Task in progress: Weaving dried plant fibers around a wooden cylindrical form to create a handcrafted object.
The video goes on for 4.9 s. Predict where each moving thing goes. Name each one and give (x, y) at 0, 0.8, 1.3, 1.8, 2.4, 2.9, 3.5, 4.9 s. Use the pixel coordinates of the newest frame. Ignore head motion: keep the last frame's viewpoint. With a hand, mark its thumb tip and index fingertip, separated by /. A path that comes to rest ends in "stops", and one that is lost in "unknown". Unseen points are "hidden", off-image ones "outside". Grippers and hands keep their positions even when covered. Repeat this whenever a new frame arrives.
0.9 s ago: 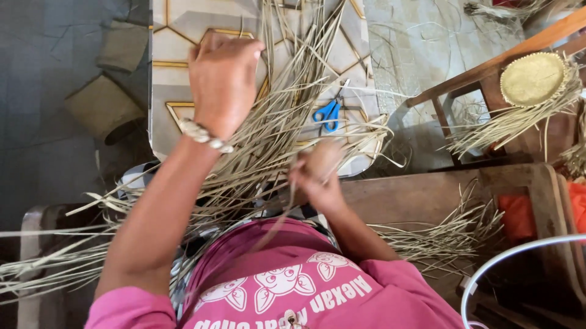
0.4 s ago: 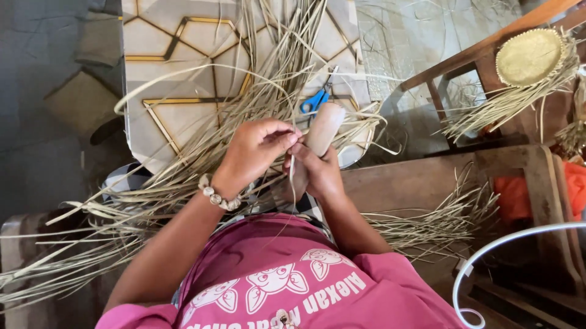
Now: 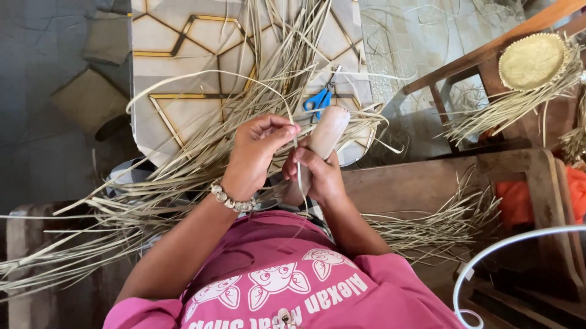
wooden cylindrical stick: (318, 151) (295, 183) (316, 156) (318, 160) (311, 175) (318, 147) (315, 156) hidden
single dried fiber strip: (291, 121) (256, 94) (299, 114) (297, 128) (285, 121) (291, 116) (288, 123) (244, 95)
left hand: (298, 131)/(298, 127) (248, 22)/(247, 31) (286, 103)/(289, 105) (301, 143)/(302, 138) (292, 127)/(288, 123) (293, 135)/(290, 135) (293, 135)/(289, 131) (251, 104)/(243, 101)
right hand: (296, 151)/(295, 157) (272, 197)/(276, 187) (294, 155)/(291, 157) (299, 157)/(295, 159) (285, 185)/(285, 184) (289, 149)/(286, 149) (295, 164)/(292, 162) (262, 206)/(271, 201)

